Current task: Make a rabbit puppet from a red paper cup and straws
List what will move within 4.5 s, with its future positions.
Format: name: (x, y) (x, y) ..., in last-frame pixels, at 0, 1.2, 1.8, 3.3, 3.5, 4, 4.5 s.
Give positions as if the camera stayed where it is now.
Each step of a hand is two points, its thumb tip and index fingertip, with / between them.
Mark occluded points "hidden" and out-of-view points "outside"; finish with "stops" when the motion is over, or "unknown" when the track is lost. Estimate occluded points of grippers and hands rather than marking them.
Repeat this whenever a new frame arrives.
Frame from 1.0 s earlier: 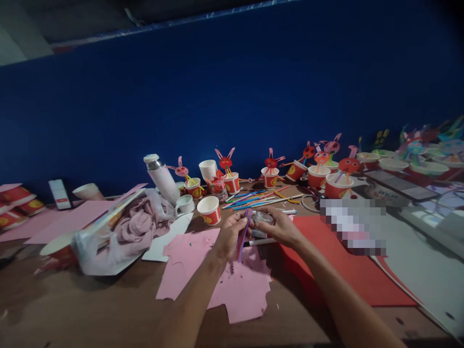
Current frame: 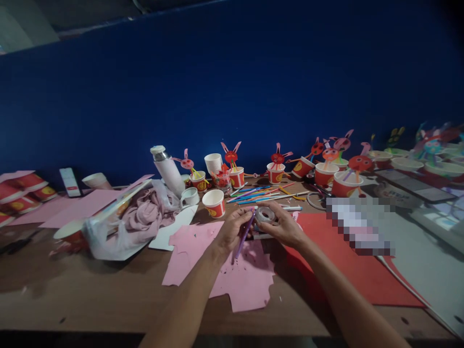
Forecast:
bundle of purple and orange straws: (244, 235) (250, 216) (252, 217) (254, 219) (253, 220) (247, 216) (250, 216)
left hand: (254, 212)/(253, 215) (254, 210)/(254, 210) (250, 211)/(254, 209) (257, 216)/(258, 212) (257, 224)/(259, 210) (251, 216)/(252, 207) (256, 216)/(256, 209)
right hand: (259, 222)/(256, 206) (257, 220)/(253, 205) (257, 218)/(255, 206) (259, 216)/(257, 211) (259, 216)/(257, 212) (257, 216)/(255, 211) (259, 215)/(261, 214)

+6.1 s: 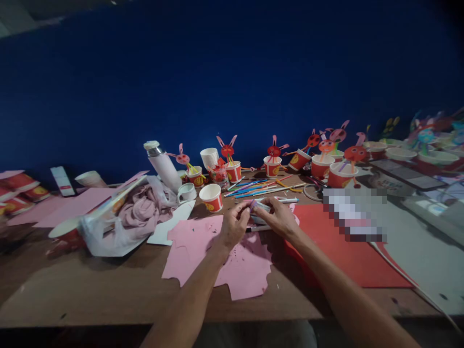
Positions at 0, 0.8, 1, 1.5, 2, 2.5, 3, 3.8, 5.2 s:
bundle of purple and orange straws: (250, 209) (243, 206) (243, 207) (244, 224) (246, 229) (245, 228) stops

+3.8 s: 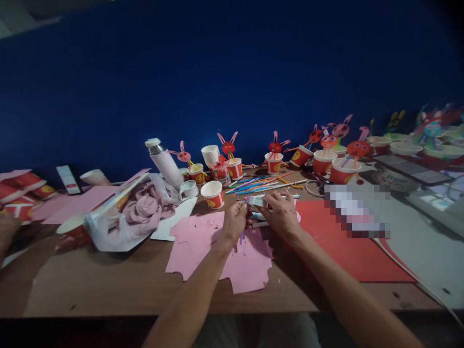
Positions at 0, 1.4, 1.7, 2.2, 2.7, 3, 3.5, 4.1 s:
left hand: (250, 203)/(252, 206) (250, 203)/(250, 202) (250, 204)/(251, 201) (254, 204)/(250, 200) (253, 203)/(253, 196) (252, 204)/(253, 196) (251, 204)/(254, 197) (254, 205)/(254, 204)

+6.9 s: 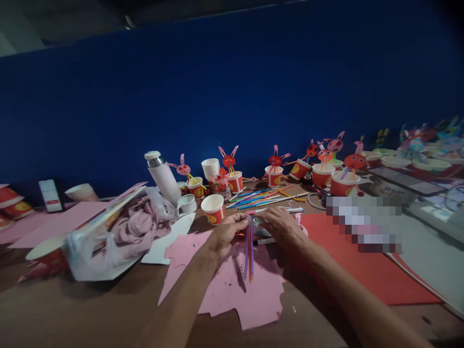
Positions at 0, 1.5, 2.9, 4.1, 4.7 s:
bundle of purple and orange straws: (249, 248) (234, 228) (237, 236) (236, 236) (233, 230)
roll of clear tape: (258, 220) (232, 204) (238, 212) (237, 213) (230, 204)
black-handled scissors: hidden (266, 220) (273, 217) (293, 183) (257, 223)
left hand: (252, 220)/(252, 220) (220, 209)/(220, 204) (227, 213)/(225, 212) (228, 214)/(226, 213) (219, 209)/(220, 207)
right hand: (262, 223)/(253, 215) (274, 222)/(276, 227) (277, 216)/(269, 211) (290, 191)/(292, 178) (261, 232)/(251, 221)

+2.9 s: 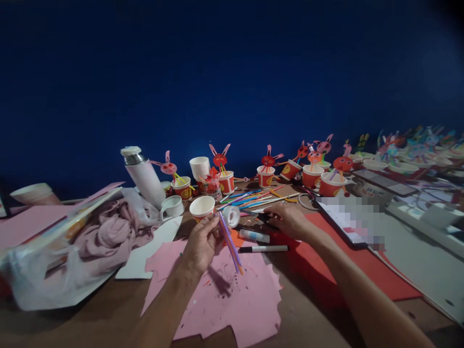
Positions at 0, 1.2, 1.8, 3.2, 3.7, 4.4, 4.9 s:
bundle of purple and orange straws: (231, 243) (230, 243) (227, 237) (228, 234) (230, 233) (230, 233) (229, 238)
roll of clear tape: (231, 217) (231, 217) (223, 207) (221, 205) (221, 207) (220, 208) (224, 205)
black-handled scissors: (267, 219) (290, 185) (252, 228) (244, 242) (244, 243) (246, 242) (263, 218)
left hand: (220, 218)/(218, 217) (220, 218)/(219, 218) (212, 213)/(212, 212) (212, 213)/(213, 210) (214, 215)/(215, 212) (214, 215)/(216, 212) (220, 218)/(220, 215)
right hand: (271, 219)/(263, 213) (288, 193)/(288, 179) (259, 238)/(247, 226) (251, 254)/(239, 242) (246, 256)/(237, 238) (246, 250)/(240, 235) (267, 224)/(263, 211)

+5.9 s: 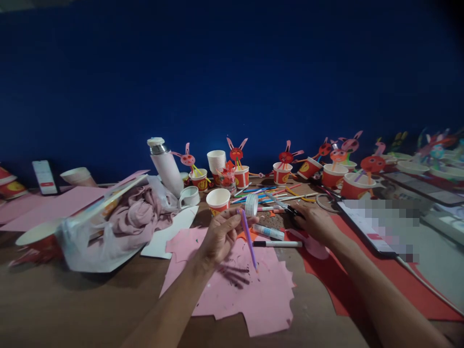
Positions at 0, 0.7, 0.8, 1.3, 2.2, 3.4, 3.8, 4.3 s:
bundle of purple and orange straws: (250, 244) (261, 248) (263, 251) (267, 255) (264, 254) (252, 244) (259, 224) (259, 213)
roll of clear tape: (252, 205) (262, 209) (264, 210) (269, 212) (266, 216) (300, 183) (284, 192) (283, 194)
left hand: (242, 215)/(245, 211) (257, 225)/(258, 220) (258, 226)/(258, 222) (264, 231)/(264, 230) (263, 228)/(263, 222) (244, 215)/(242, 214) (238, 214)/(234, 213) (238, 217)/(235, 214)
right hand: (298, 216)/(291, 212) (268, 224)/(267, 219) (268, 224)/(267, 219) (271, 221)/(269, 220) (274, 213)/(274, 221) (301, 187)/(301, 191) (290, 193)/(288, 194) (258, 224)/(255, 220)

